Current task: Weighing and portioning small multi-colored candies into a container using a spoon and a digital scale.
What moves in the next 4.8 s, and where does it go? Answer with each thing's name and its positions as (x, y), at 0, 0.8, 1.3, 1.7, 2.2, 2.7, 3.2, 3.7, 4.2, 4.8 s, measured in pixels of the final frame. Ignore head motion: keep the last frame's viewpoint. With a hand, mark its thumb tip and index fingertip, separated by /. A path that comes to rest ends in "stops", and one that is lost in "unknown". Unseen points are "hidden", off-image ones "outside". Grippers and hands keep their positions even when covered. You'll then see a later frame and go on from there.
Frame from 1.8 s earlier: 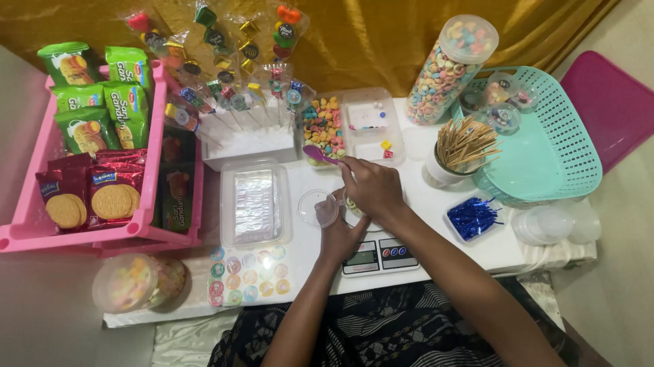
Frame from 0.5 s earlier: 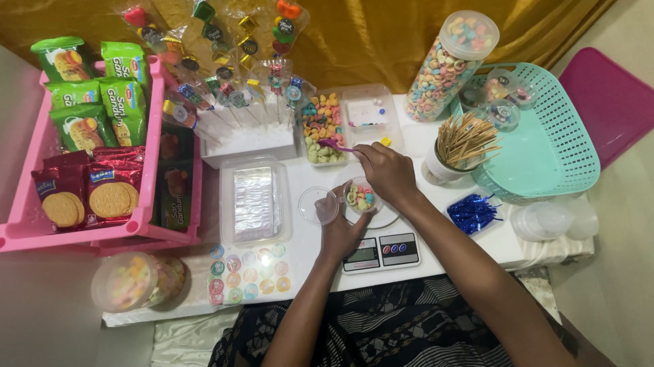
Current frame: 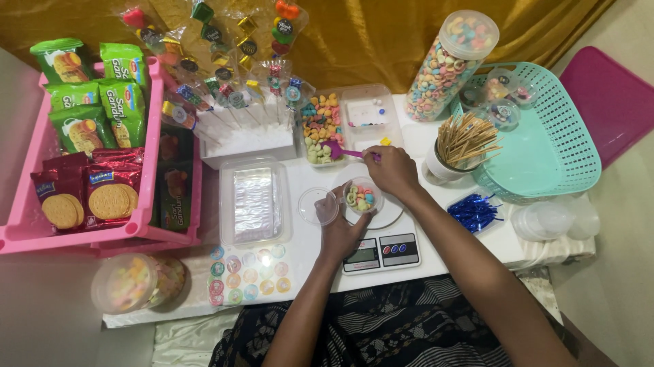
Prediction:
purple plastic spoon: (348, 152) (361, 152) (403, 195) (396, 198) (396, 197) (396, 199) (392, 206) (394, 205) (392, 209) (383, 195)
right hand: (369, 154)/(367, 155) (384, 154)/(382, 157) (425, 202)/(422, 204) (418, 205)/(417, 205) (418, 207)/(417, 203) (420, 209)/(418, 205) (415, 213)/(413, 209) (420, 211)/(418, 207) (419, 214)/(418, 211) (409, 201)/(405, 196)

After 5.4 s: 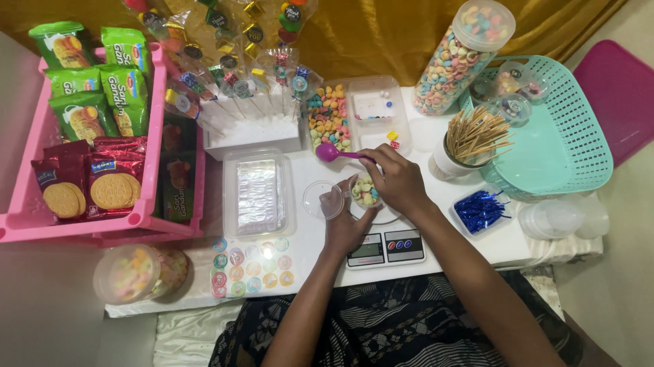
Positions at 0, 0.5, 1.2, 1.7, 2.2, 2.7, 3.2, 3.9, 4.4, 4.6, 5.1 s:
purple plastic spoon: (349, 155) (364, 143) (363, 145) (364, 144) (364, 146) (362, 149) (360, 146) (396, 179) (403, 195) (400, 197) (410, 193)
right hand: (362, 160)/(360, 154) (376, 149)/(377, 143) (387, 142)/(383, 144) (391, 138)/(385, 141) (388, 140)/(382, 143) (384, 143)/(378, 148) (387, 146)/(381, 152) (431, 180)/(423, 184) (434, 201)/(430, 199) (426, 199)/(424, 199) (439, 199)/(438, 197)

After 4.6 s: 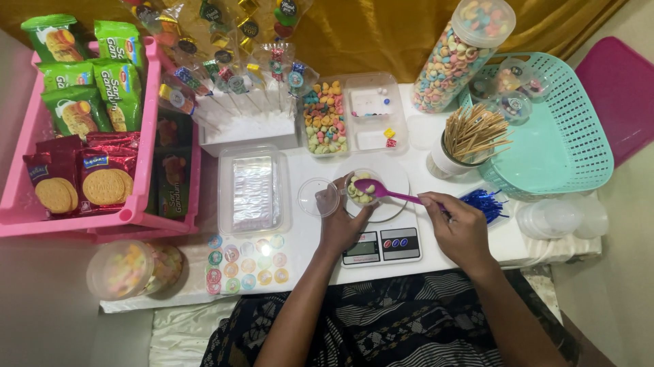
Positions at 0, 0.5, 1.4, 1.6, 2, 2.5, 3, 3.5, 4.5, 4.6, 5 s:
purple plastic spoon: (396, 195) (406, 190) (398, 199) (408, 199) (406, 202) (397, 195) (361, 149) (350, 144) stops
right hand: (422, 197)/(421, 196) (436, 196)/(434, 195) (424, 204)/(421, 202) (433, 204)/(433, 202) (427, 208)/(428, 206) (423, 204)/(421, 202) (378, 148)/(380, 148) (374, 143)/(370, 144) (379, 134)/(377, 139) (379, 135)/(377, 140) (379, 139)/(377, 146)

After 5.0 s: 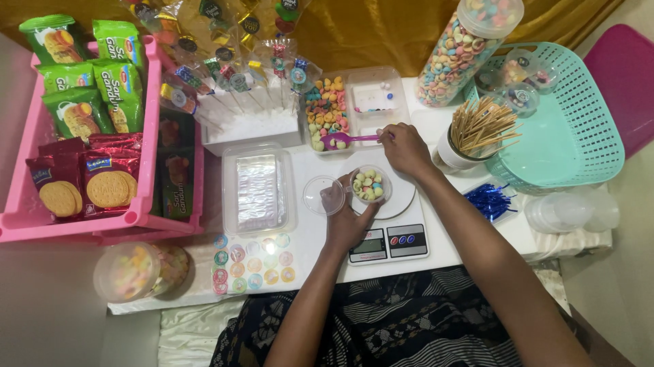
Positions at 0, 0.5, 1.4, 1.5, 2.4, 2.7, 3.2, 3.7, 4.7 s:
purple plastic spoon: (356, 139) (364, 131) (401, 190) (408, 187) (458, 174) (446, 189) (438, 191) (444, 197) (444, 197)
left hand: (381, 202)/(358, 170) (382, 202)/(357, 169) (382, 202)/(357, 170) (381, 203)/(357, 171) (378, 205)/(325, 169) (378, 204)/(319, 171) (378, 206)/(351, 168) (381, 204)/(357, 170) (372, 199)/(361, 170)
right hand: (383, 134)/(381, 142) (394, 129)/(389, 136) (425, 195)/(426, 192) (435, 195)/(435, 195) (481, 191)/(477, 179) (449, 205)/(453, 195) (437, 220)/(444, 209) (405, 188)/(406, 170) (385, 190)/(382, 168)

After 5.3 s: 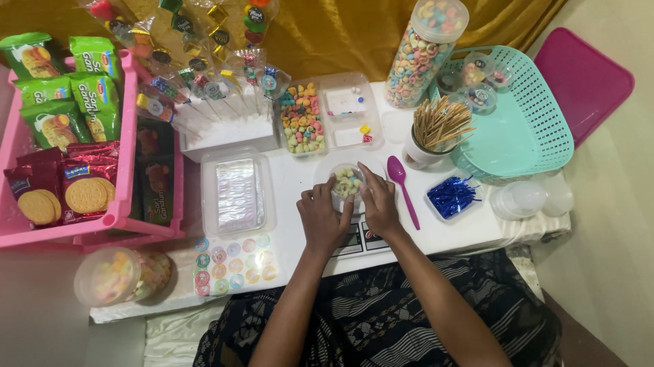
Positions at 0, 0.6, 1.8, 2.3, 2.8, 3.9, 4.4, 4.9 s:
left hand: (354, 200)/(334, 177) (352, 198)/(335, 175) (356, 199)/(337, 172) (358, 204)/(331, 169) (330, 181)/(336, 196) (320, 178)/(332, 189) (318, 184)/(310, 193) (218, 282)/(217, 264)
right hand: (360, 189)/(359, 163) (362, 188)/(357, 163) (357, 164)/(351, 167) (358, 166)/(353, 177) (343, 168)/(338, 184) (342, 183)/(338, 174) (353, 185)/(359, 168) (358, 184)/(358, 172)

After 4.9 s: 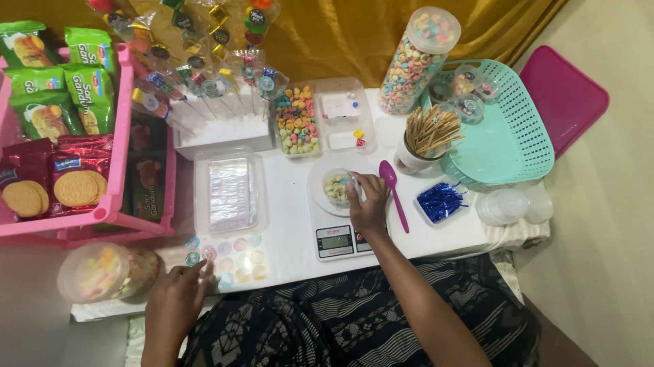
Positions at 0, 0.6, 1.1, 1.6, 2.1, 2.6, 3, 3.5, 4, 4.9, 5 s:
left hand: (206, 280)/(205, 261) (208, 275)/(205, 272) (209, 276)/(204, 275) (210, 291)/(207, 282) (196, 271)/(178, 253) (201, 272)/(178, 255) (192, 261)/(185, 258) (206, 268)/(193, 257) (200, 267)/(194, 262) (193, 273)/(192, 266) (192, 273)/(192, 267)
right hand: (349, 186)/(350, 174) (349, 185)/(349, 181) (350, 185)/(349, 183) stops

